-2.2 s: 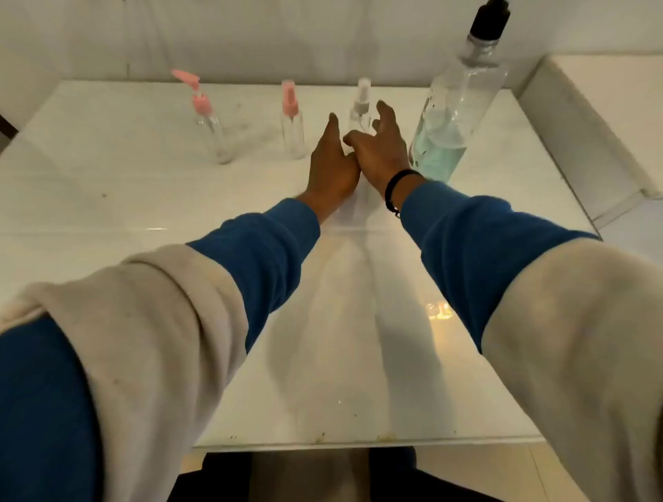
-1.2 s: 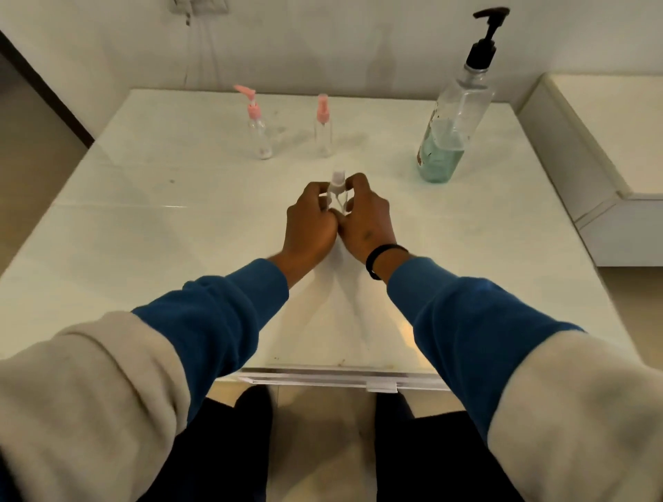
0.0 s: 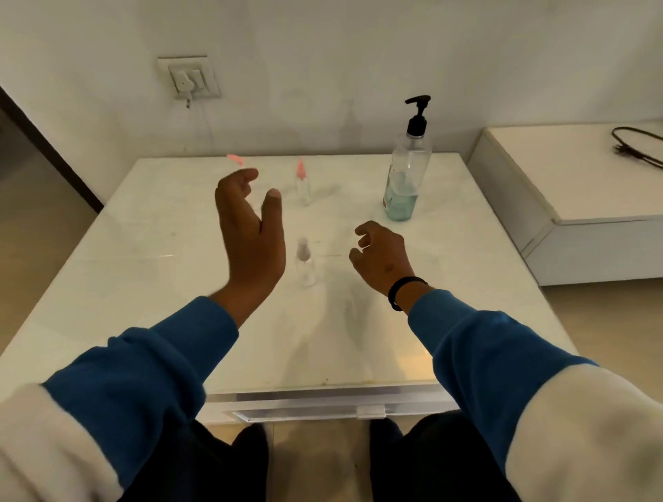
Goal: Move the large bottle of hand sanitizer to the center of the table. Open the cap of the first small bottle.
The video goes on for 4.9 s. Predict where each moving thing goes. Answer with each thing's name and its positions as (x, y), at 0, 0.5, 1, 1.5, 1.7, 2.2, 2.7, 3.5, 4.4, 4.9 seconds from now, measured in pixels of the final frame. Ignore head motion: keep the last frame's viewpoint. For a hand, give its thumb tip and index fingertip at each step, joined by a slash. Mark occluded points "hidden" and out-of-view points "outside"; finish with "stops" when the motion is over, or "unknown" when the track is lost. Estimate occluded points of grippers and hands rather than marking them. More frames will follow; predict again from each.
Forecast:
small clear plastic bottle: (306, 270) (306, 270) (306, 270) (306, 270) (306, 270) (306, 270) (306, 270) (309, 267) (302, 161) outside
white spray cap: (304, 248) (304, 248) (304, 248) (304, 248) (304, 248) (304, 248) (304, 248) (305, 248) (282, 76) hidden
large sanitizer bottle with black pump: (406, 174) (406, 174) (407, 170) (400, 213) (400, 235) (399, 245) (394, 258) stops
left hand: (271, 194)/(255, 177) (423, 171)/(380, 142) (425, 163)/(403, 132) (416, 211)/(393, 170) (412, 236)/(389, 189) (414, 254)/(380, 193) (260, 236)/(259, 226) (312, 273)/(302, 262) (309, 138)/(262, 157) unknown
right hand: (355, 248)/(357, 232) (406, 185)/(436, 169) (394, 171)/(416, 165) (382, 216)/(410, 206) (380, 239)/(410, 229) (376, 256)/(410, 238) (344, 257)/(371, 244) (296, 257)/(305, 253) (264, 85)/(291, 120) unknown

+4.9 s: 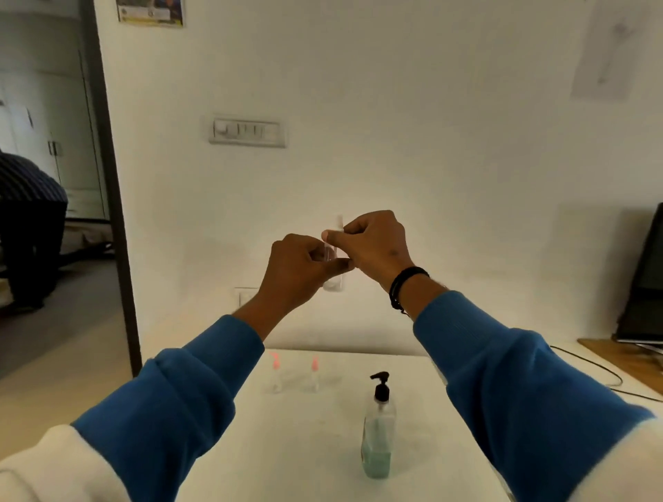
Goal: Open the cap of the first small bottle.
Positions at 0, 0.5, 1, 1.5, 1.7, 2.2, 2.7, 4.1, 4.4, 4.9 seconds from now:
small clear plastic bottle: (335, 269) (348, 244) (335, 252) (334, 260) (333, 265) (332, 271) (337, 271) (337, 276) (338, 270) (335, 270)
white spray cap: (339, 228) (353, 193) (338, 205) (337, 214) (337, 217) (337, 223) (345, 235) stops
left hand: (353, 261)/(314, 273) (365, 230)/(331, 247) (352, 249)/(316, 258) (352, 256)/(312, 264) (351, 259)/(316, 266) (352, 264)/(319, 275) (356, 268)/(319, 274) (356, 271)/(318, 281) (356, 265)/(320, 274) (353, 266)/(316, 274)
right hand: (327, 233)/(346, 249) (338, 196)/(364, 216) (316, 204)/(341, 213) (320, 221)/(336, 226) (327, 234)/(323, 228) (324, 229)/(324, 223) (328, 237)/(333, 238) (339, 242)/(330, 242) (325, 216)/(339, 222) (323, 222)/(340, 227)

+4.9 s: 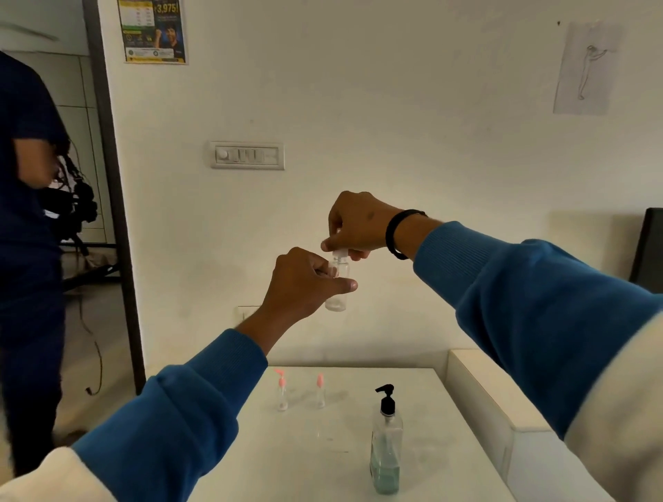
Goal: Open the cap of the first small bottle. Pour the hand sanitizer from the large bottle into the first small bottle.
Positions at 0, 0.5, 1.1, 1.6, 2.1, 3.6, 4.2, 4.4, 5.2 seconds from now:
small clear plastic bottle: (337, 286) (338, 286) (337, 293) (332, 292) (324, 286) (288, 439) (285, 437) (285, 436) (346, 380)
white spray cap: (340, 252) (340, 245) (340, 254) (351, 216) (387, 186) (327, 470) (316, 469) (315, 468) hidden
left hand: (353, 282)/(319, 291) (353, 281)/(328, 288) (352, 289)/(316, 299) (346, 293)/(310, 300) (337, 289)/(308, 296) (298, 447)/(291, 434) (295, 443)/(290, 436) (295, 442)/(290, 433) (352, 388)/(337, 377)
right hand: (323, 241)/(339, 245) (322, 247)/(345, 246) (330, 256)/(340, 253) (352, 228)/(344, 222) (385, 199)/(379, 186) (320, 466)/(327, 469) (308, 465)/(315, 466) (305, 465)/(315, 464) (404, 368)/(402, 375)

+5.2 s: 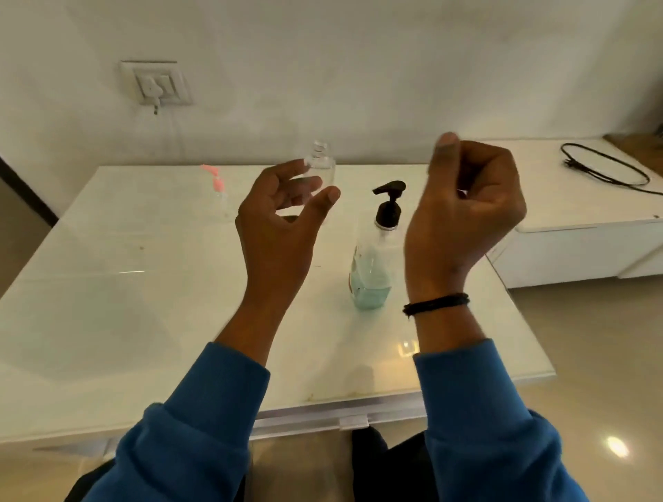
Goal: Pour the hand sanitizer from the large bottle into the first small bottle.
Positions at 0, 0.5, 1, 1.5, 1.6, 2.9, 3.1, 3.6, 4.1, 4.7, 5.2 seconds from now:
small clear plastic bottle: (318, 174) (348, 219) (350, 213) (351, 212) (350, 214) (355, 212) (353, 216) (353, 215) stops
left hand: (331, 187)/(300, 168) (361, 223)/(342, 199) (360, 219)/(339, 188) (355, 225)/(336, 200) (354, 226)/(335, 200) (342, 239)/(327, 214) (343, 241)/(326, 216) (342, 240)/(325, 214) (344, 240)/(327, 212) (345, 239)/(325, 212) (342, 235)/(323, 207)
right hand: (452, 142)/(447, 156) (406, 186)/(404, 183) (393, 179)/(393, 180) (408, 174)/(397, 201) (408, 178)/(398, 208) (406, 170)/(395, 196) (408, 180)/(395, 204) (408, 182)/(394, 198) (410, 176)/(394, 194) (408, 174)/(395, 194) (401, 174)/(391, 196)

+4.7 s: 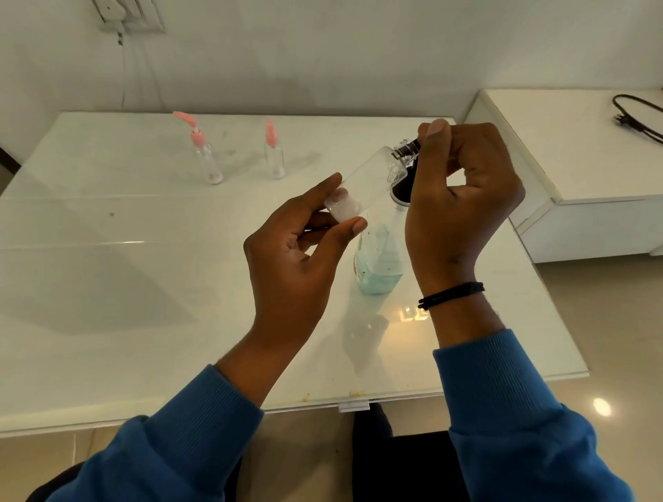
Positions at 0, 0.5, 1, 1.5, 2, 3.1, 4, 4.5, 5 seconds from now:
right hand: (447, 127)/(424, 157) (438, 128)/(420, 159) (439, 132)/(418, 164) (439, 134)/(417, 163) (444, 126)/(422, 156) (440, 139)/(419, 155) (444, 130)/(421, 154) (442, 134)/(419, 152) (442, 141)/(420, 158)

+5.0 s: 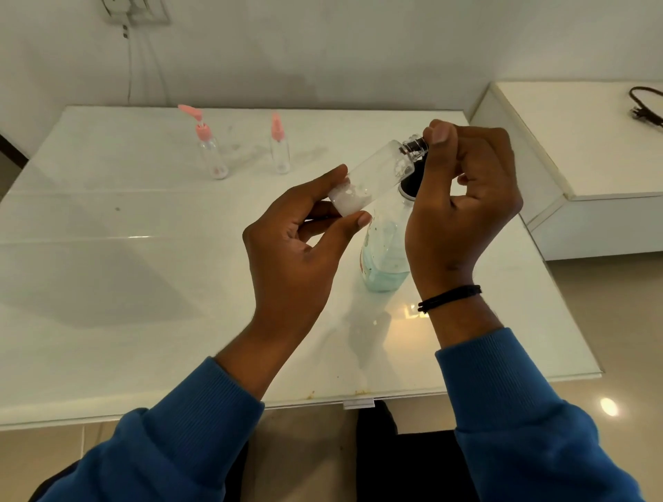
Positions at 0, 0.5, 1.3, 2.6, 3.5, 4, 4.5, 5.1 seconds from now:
right hand: (454, 133)/(430, 151) (459, 129)/(433, 152) (459, 122)/(433, 142) (454, 132)/(433, 143) (460, 123)/(435, 136) stops

